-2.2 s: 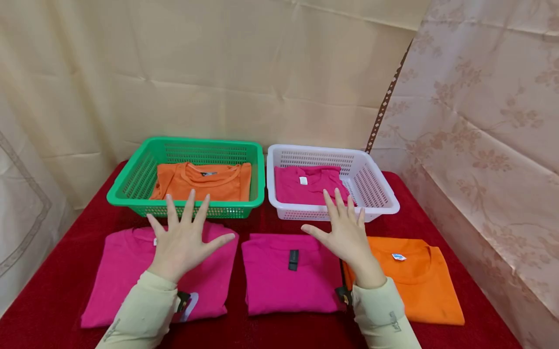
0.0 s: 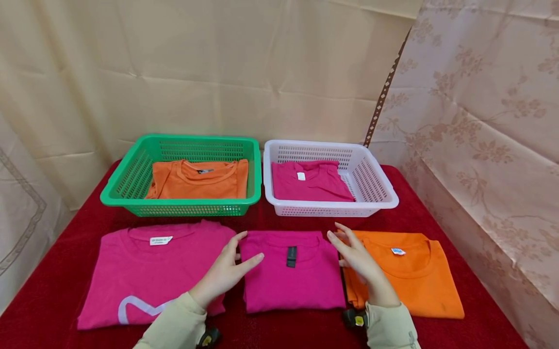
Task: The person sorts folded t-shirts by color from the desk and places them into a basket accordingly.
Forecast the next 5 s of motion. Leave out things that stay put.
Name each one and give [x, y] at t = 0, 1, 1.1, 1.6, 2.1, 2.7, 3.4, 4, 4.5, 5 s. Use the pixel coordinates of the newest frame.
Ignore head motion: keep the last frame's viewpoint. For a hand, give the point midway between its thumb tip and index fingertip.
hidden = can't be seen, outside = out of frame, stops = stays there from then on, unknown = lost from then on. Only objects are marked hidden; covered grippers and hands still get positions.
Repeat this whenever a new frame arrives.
plain magenta t-shirt with black tag: [293, 271] [293, 271] [293, 271] [292, 272] [293, 270] [294, 260] [301, 233] [312, 194] [315, 171] [315, 160]
left hand: [254, 243] [264, 257] [265, 258] [266, 266] [266, 264] [266, 252] [268, 228] [276, 194] [279, 172] [284, 160]
right hand: [333, 230] [321, 248] [320, 251] [316, 260] [317, 258] [322, 247] [331, 222] [345, 179] [350, 154] [352, 142]

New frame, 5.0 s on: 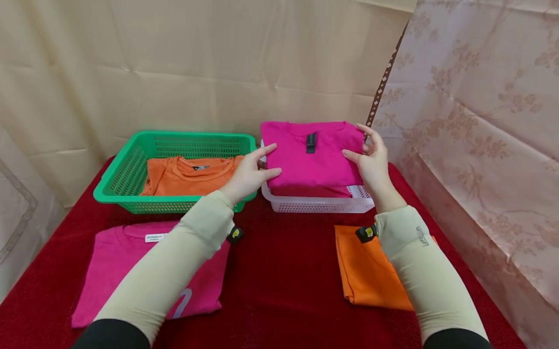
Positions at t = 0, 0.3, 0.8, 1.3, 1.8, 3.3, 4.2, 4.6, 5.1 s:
plain magenta t-shirt with black tag: [312, 156] [307, 157] [309, 165] [309, 172] [309, 177] [307, 183] stops
left hand: [280, 156] [278, 156] [283, 165] [286, 171] [286, 177] [267, 177] [228, 207] [210, 218] [188, 225]
right hand: [349, 138] [343, 142] [340, 155] [340, 160] [339, 166] [329, 162] [290, 197] [270, 215] [248, 235]

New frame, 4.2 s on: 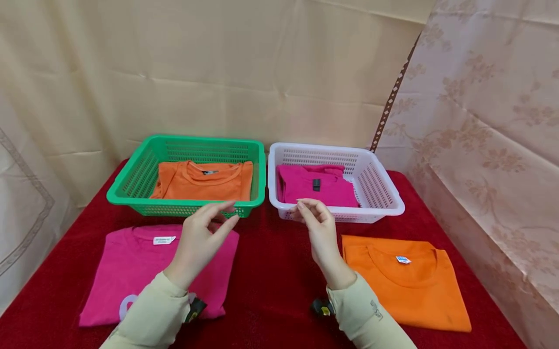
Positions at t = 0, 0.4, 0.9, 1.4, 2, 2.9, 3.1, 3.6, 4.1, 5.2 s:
left hand: [237, 212] [220, 222] [197, 229] [174, 233] [150, 244] [130, 250] [123, 252] [120, 254] [119, 258] [143, 245]
right hand: [299, 203] [278, 221] [256, 241] [248, 243] [242, 249] [228, 258] [225, 259] [219, 260] [212, 265] [213, 265]

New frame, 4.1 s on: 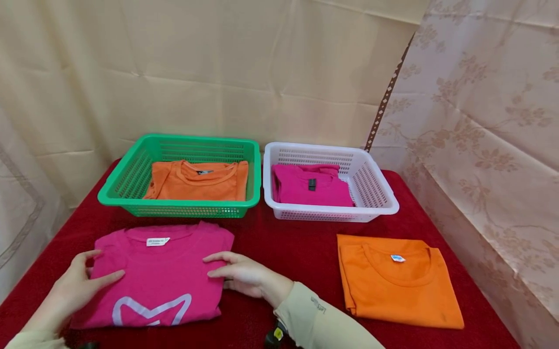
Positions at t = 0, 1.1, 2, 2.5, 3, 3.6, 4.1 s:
pink t-shirt with star print: [155, 276] [162, 273] [177, 248] [207, 232] [238, 210] [264, 191] [283, 176]
left hand: [112, 260] [136, 246] [135, 230] [168, 218] [205, 210] [229, 187] [249, 173]
right hand: [206, 266] [208, 266] [232, 243] [256, 222] [284, 203] [308, 185] [324, 169]

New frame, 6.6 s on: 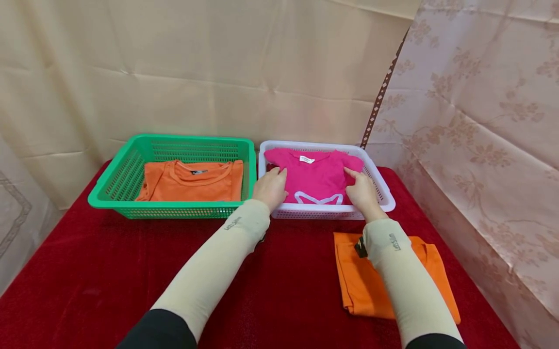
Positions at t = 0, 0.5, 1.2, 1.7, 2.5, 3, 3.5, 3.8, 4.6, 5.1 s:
left hand: [288, 180] [284, 189] [288, 181] [301, 194] [319, 216] [329, 236] [338, 256] [342, 266] [350, 278] [355, 281]
right hand: [349, 176] [349, 179] [363, 176] [375, 183] [398, 203] [412, 216] [431, 229] [443, 239] [441, 255] [431, 254]

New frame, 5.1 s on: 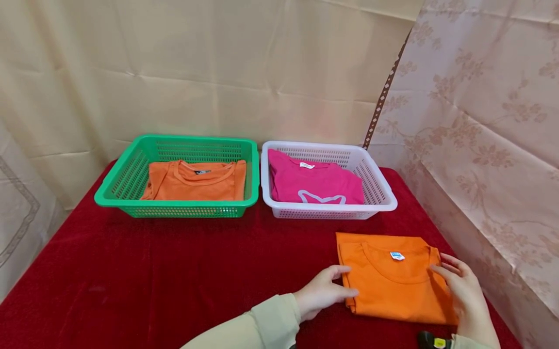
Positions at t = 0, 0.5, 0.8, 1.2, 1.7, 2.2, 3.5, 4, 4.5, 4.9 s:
bright orange t-shirt with white and blue tag: [399, 278] [399, 278] [399, 278] [396, 280] [394, 280] [389, 276] [357, 241] [340, 230] [322, 222] [303, 215]
left hand: [357, 281] [360, 280] [360, 282] [357, 278] [358, 269] [356, 264] [313, 220] [294, 210] [274, 202] [255, 196]
right hand: [433, 255] [427, 263] [421, 268] [417, 270] [415, 262] [409, 254] [394, 227] [381, 219] [361, 214] [343, 209]

